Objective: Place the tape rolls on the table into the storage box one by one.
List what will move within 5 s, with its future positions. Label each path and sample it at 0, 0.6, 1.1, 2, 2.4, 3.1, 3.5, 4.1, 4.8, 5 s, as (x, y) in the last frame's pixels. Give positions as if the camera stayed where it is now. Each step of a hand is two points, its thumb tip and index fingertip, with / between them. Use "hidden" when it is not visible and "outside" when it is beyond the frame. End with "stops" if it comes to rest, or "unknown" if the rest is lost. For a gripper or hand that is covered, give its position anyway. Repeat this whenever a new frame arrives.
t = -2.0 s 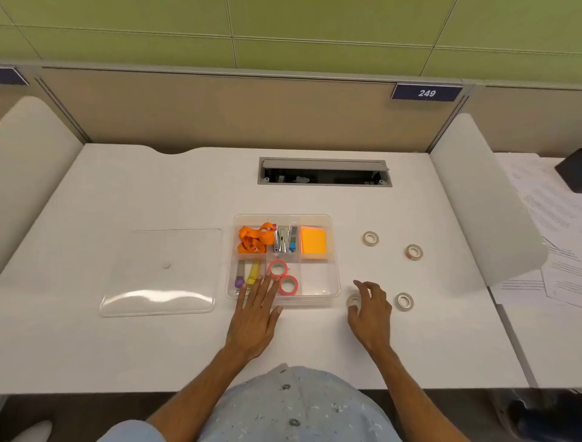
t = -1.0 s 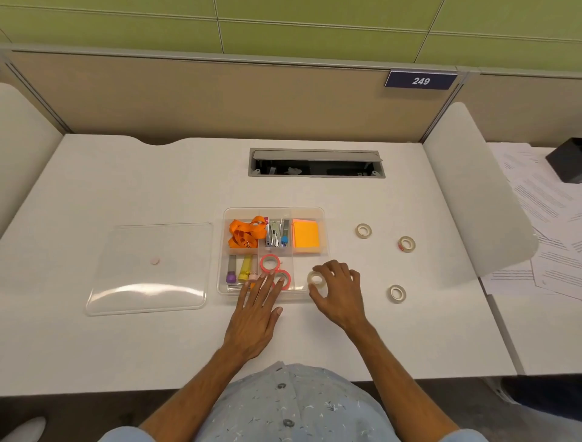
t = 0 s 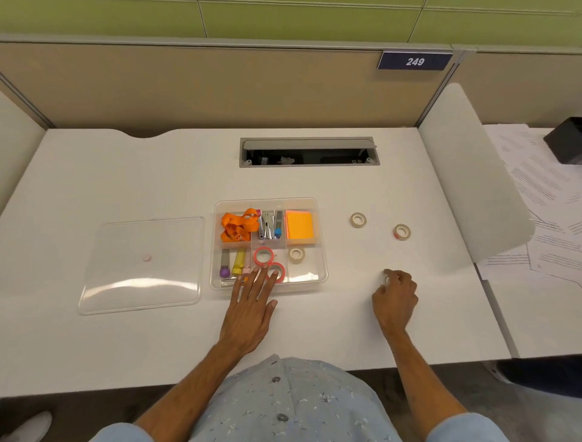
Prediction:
small clear tape roll: (387, 279) (346, 269) (332, 268) (308, 266) stops
small clear tape roll: (358, 220) (358, 220) (358, 220) (359, 217) (346, 247) (311, 272) stops
small clear tape roll: (402, 231) (402, 231) (402, 231) (402, 231) (402, 231) (402, 231) (402, 231) (403, 231) (365, 259) (345, 255)
right hand: (384, 290)/(390, 275) (345, 269)/(346, 260) (315, 272)/(313, 263) (352, 243)/(358, 221) (351, 256)/(350, 250) (306, 277)/(312, 266) (335, 261)/(336, 252) (390, 255)/(401, 237) (364, 267)/(370, 257) (342, 263)/(350, 248)

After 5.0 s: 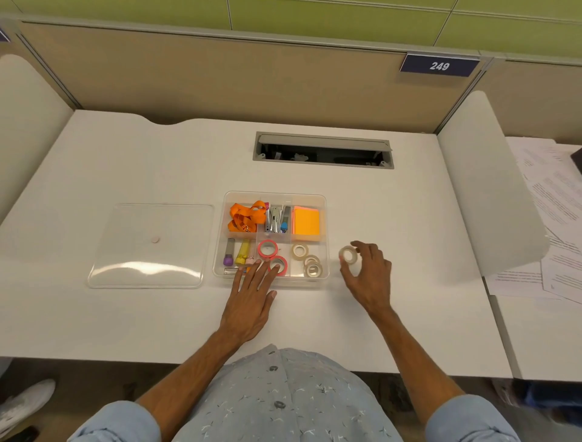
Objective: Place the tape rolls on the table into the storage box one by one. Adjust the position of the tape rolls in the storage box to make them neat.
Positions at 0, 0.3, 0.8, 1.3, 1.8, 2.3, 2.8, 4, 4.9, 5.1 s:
small clear tape roll: (348, 254) (315, 264) (300, 268) (297, 270) (297, 270) (298, 268) (309, 266) (300, 249) stops
right hand: (345, 263)/(354, 248) (310, 270)/(320, 251) (308, 261)/(306, 248) (298, 269)/(303, 253) (303, 263)/(303, 244) (302, 263)/(302, 247) (308, 262)/(308, 249) (296, 248)/(302, 237) (295, 249)/(305, 241) (296, 250)/(305, 243)

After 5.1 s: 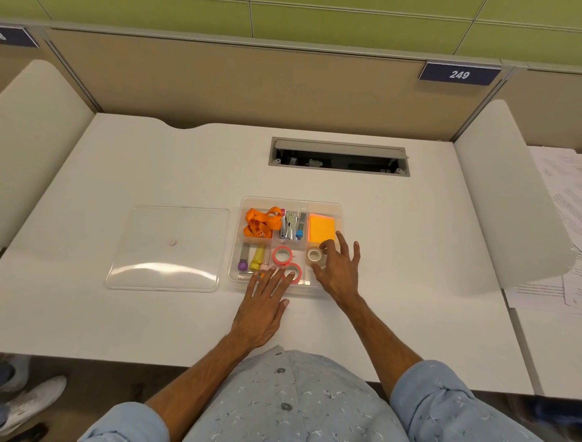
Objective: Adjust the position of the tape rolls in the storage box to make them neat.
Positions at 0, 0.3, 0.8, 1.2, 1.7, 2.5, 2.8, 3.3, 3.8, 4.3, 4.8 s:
small clear tape roll: hidden (326, 270) (326, 270) (326, 270) (326, 271) (327, 269) (327, 267) (317, 272) (312, 275) stops
small clear tape roll: hidden (327, 279) (326, 279) (314, 277) (312, 276) (312, 276) (312, 276) (312, 276) hidden hidden hidden
right hand: (313, 256)/(321, 249) (351, 259)/(344, 251) (329, 273)/(329, 268) (319, 273)/(321, 267) (325, 268)/(325, 262) (329, 277)/(330, 259) (328, 275)/(332, 258) (312, 275)/(322, 269) (320, 272)/(323, 275) (322, 274)/(321, 273) (323, 273)/(322, 269)

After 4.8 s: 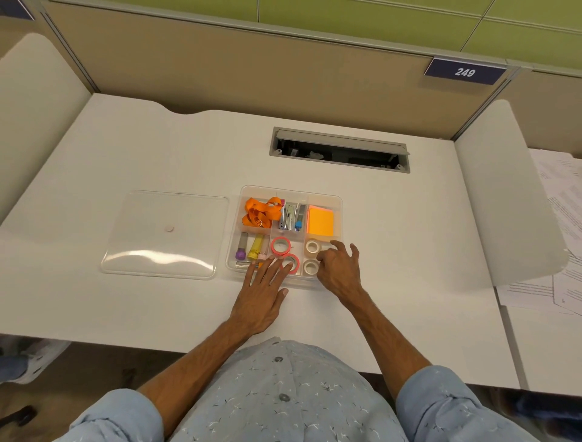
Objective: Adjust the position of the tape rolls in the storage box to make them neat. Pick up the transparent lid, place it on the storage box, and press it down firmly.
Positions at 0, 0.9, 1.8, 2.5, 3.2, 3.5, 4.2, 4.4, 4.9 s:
transparent plastic lid: (167, 233) (167, 233) (161, 243) (138, 216) (244, 210) (278, 222) (289, 232) stops
left hand: (285, 289)/(285, 264) (176, 279)/(171, 253) (135, 284)/(140, 280) (55, 206)/(3, 185) (168, 221)/(176, 202) (212, 229)/(215, 212) (233, 230)/(232, 216) (234, 236)/(231, 219) (241, 236)/(232, 219)
right hand: (322, 265)/(320, 261) (211, 270)/(198, 250) (208, 271)/(193, 254) (190, 212)/(184, 218) (301, 209)/(299, 199) (332, 222)/(336, 205) (343, 232)/(348, 222) stops

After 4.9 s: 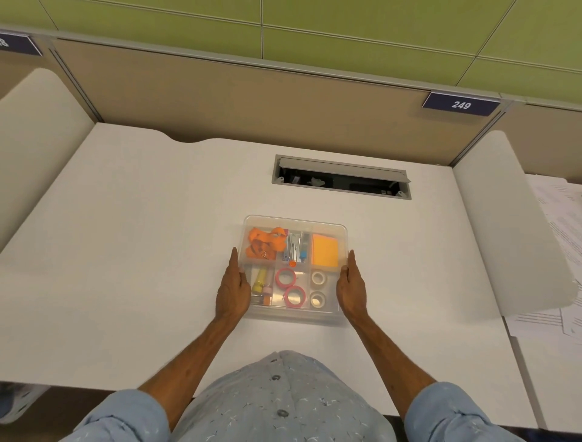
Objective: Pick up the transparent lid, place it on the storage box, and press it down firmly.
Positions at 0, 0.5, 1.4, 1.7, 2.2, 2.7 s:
left hand: (246, 270)/(235, 252) (266, 268)/(251, 244) (274, 266)/(254, 244) (270, 247)/(259, 224) (272, 241)/(264, 218) (276, 243)/(264, 218)
right hand: (345, 266)/(353, 253) (319, 271)/(331, 248) (324, 261)/(339, 240) (326, 242)/(335, 222) (315, 240)/(325, 219) (313, 240)/(322, 219)

